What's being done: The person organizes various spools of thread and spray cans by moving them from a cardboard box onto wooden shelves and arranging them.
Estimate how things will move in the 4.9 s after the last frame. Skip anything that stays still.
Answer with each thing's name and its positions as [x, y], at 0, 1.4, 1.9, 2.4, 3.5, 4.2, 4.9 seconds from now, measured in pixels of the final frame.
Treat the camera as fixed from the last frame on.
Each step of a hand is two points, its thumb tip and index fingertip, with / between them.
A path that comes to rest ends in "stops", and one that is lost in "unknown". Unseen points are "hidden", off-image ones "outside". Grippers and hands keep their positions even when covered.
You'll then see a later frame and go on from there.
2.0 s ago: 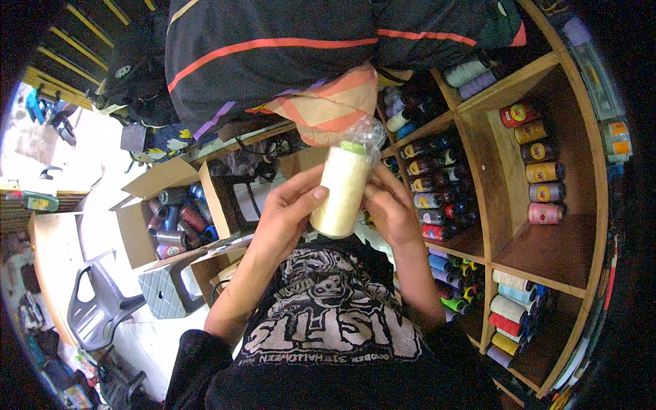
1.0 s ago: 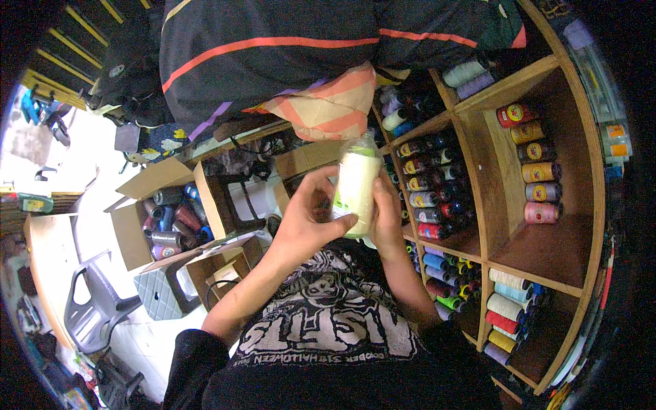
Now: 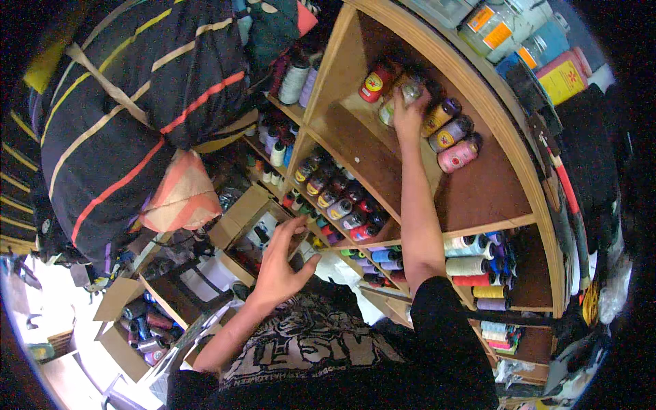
pale yellow thread spool: [401, 100] [390, 101] [391, 111] [397, 112] [393, 96] stops
left hand: [315, 258]/[302, 218] [276, 252]/[262, 222] [402, 95]/[405, 82] [400, 99]/[409, 87] [358, 119]/[356, 111] [220, 296]/[221, 295] [157, 344]/[150, 337]
right hand: [395, 87]/[421, 86] [391, 92]/[411, 85] [407, 99]/[424, 78] [410, 106]/[426, 88] [377, 112]/[391, 108] [253, 276]/[247, 268] [162, 336]/[157, 325]

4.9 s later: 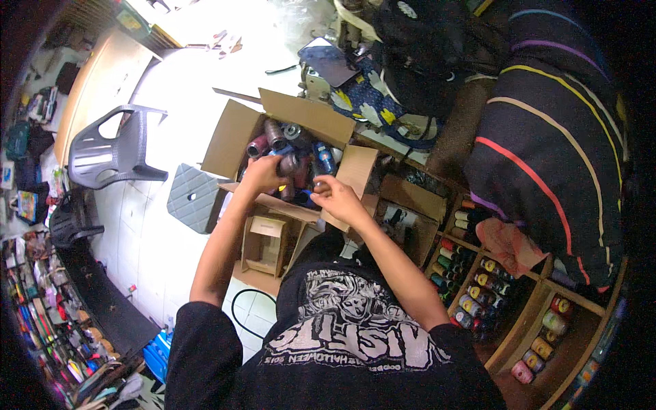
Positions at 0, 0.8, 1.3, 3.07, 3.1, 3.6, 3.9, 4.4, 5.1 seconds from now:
dark brown thread spool: hidden [371, 187] [388, 204] [416, 254] [421, 257] [537, 337] [543, 333] stops
maroon thread spool: hidden hidden hidden [315, 159] [325, 164] [452, 277] [475, 286] [486, 291] [505, 330]
dark brown thread spool: hidden hidden hidden [302, 198] [303, 205] [417, 295] [445, 304] [456, 310] [468, 334]
left hand: [277, 177]/[279, 165] [302, 181]/[301, 164] [293, 172]/[290, 164] [297, 164]/[302, 162] [300, 166]/[309, 164] [433, 269]/[436, 270] [462, 279]/[464, 276] [472, 285]/[474, 282] [487, 317]/[492, 309]
right hand: [312, 197]/[317, 182] [367, 213]/[369, 199] [380, 229]/[381, 213] [444, 253]/[434, 246] [450, 255]/[442, 247] [534, 344]/[540, 348] [547, 332]/[547, 342] [543, 334]/[544, 343] [498, 344]/[520, 329]

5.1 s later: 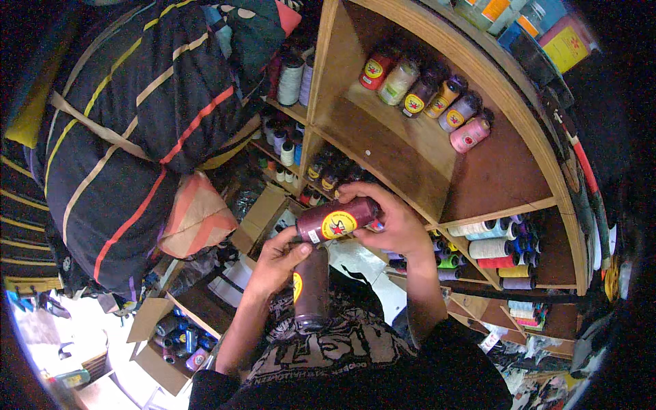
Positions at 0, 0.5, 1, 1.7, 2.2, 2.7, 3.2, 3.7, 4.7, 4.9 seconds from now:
maroon thread spool: [337, 220] [379, 172] [443, 110] [434, 112] stops
dark brown thread spool: [311, 287] [326, 267] [301, 251] [331, 219] [407, 171] [454, 130] stops
left hand: [310, 246]/[313, 228] [316, 226]/[321, 212] [278, 226]/[287, 220] [293, 217]/[308, 211] [332, 211]/[343, 202] [333, 225]/[342, 214] [313, 253]/[317, 239] [224, 334]/[209, 316] [192, 391]/[191, 387] [159, 363]/[154, 365]
right hand: [354, 236]/[347, 192] [372, 180]/[386, 165] [432, 116]/[456, 113] [361, 220]/[361, 187] [389, 186]/[406, 171] [441, 137]/[461, 140] [447, 146]/[459, 144] [211, 309]/[210, 307] [209, 353]/[193, 343] [202, 354]/[188, 341]

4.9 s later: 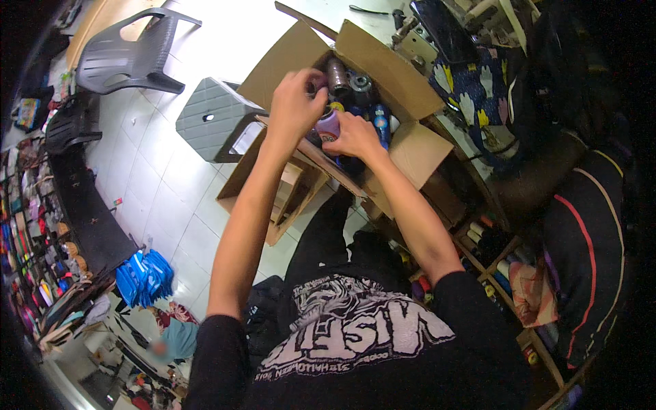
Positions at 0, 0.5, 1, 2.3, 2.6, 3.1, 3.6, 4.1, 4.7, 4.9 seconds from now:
lavender thread spool: [328, 128] [453, 181] [451, 212] [489, 379] [511, 385] [510, 350] [513, 362] stops
blue thread spool: hidden [441, 211] [430, 244] [471, 393] [486, 404] [490, 398] [494, 392] [473, 394] stops
brown thread spool: [337, 77] [338, 77] [334, 72] [465, 300] [467, 306] [467, 298] [474, 287] [475, 282] [479, 279] [475, 275]
maroon thread spool: hidden hidden hidden [431, 304] [436, 308] [437, 300] [442, 288] [444, 284] [448, 281] [444, 278]
left hand: [326, 89]/[315, 74] [342, 102]/[340, 62] [340, 100]/[335, 61] [458, 315]/[468, 288] [459, 312]/[457, 294] [456, 314]/[463, 290] [465, 298]/[468, 281] [468, 286]/[467, 277] [473, 285]/[473, 276] [468, 278]/[466, 272]
right hand: [327, 147]/[338, 120] [447, 188]/[448, 177] [450, 217]/[442, 203] [487, 378]/[484, 370] [507, 379]/[504, 380] [506, 349]/[508, 352] [502, 375]/[500, 378] [473, 396]/[480, 395] [484, 393]/[487, 397] [486, 397]/[489, 400]

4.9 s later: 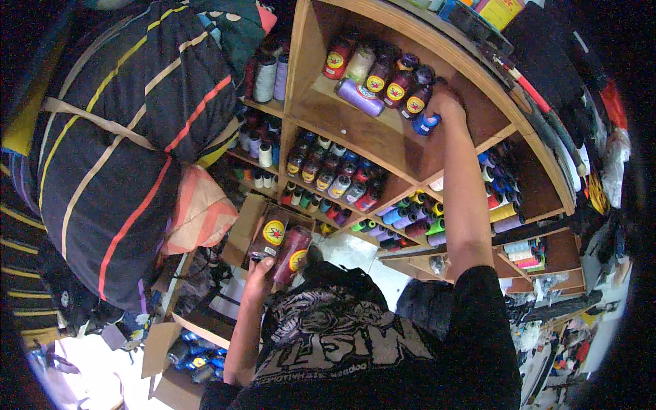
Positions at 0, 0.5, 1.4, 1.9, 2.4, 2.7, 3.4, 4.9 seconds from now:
lavender thread spool: [361, 97] [361, 97] [340, 83] [331, 68] stops
brown thread spool: [270, 233] [268, 235] [259, 245] [263, 244] [270, 236] [286, 237] [354, 75] [353, 81]
maroon thread spool: [292, 254] [292, 255] [283, 260] [289, 258] [298, 251] [312, 255] [311, 248] [368, 87]
left hand: [267, 257]/[272, 243] [271, 263]/[266, 242] [261, 268]/[265, 256] [265, 266]/[264, 250] [277, 264]/[266, 239] [283, 266]/[268, 230] [308, 260]/[291, 220] [311, 216]/[304, 200]
right hand: [432, 92]/[436, 79] [430, 99]/[434, 87] [356, 86]/[355, 71] [348, 63]/[333, 47] [328, 65]/[337, 43] [314, 221]/[279, 189] [351, 72]/[355, 54] [364, 87]/[378, 81]

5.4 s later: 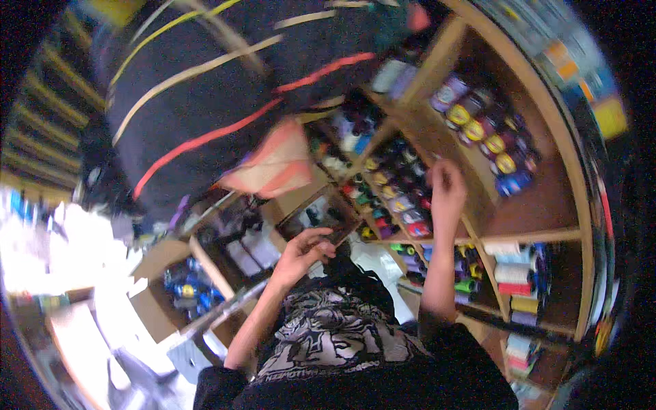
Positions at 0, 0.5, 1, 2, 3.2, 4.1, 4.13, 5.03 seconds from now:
blue thread spool: hidden [191, 275] [200, 260] [189, 273] [267, 268] [344, 269] [346, 270] [351, 262]
dark grey thread spool: hidden [200, 289] [202, 290] [208, 293] [339, 275] [410, 232] [410, 231] [502, 157]
grey thread spool: hidden [178, 270] [178, 270] [165, 284] [296, 258] [364, 280] [365, 281] [371, 271]
left hand: [326, 244]/[328, 228] [232, 327]/[217, 306] [213, 337]/[204, 330] [159, 284]/[148, 279] [255, 260]/[286, 239] [325, 253]/[386, 241] [327, 253]/[388, 240] [334, 248]/[387, 234]
right hand: [434, 168]/[437, 162] [216, 290]/[213, 281] [215, 281]/[206, 248] [210, 295]/[199, 255] [357, 277]/[349, 248] [408, 248]/[397, 228] [408, 249]/[398, 228] [482, 158]/[501, 168]

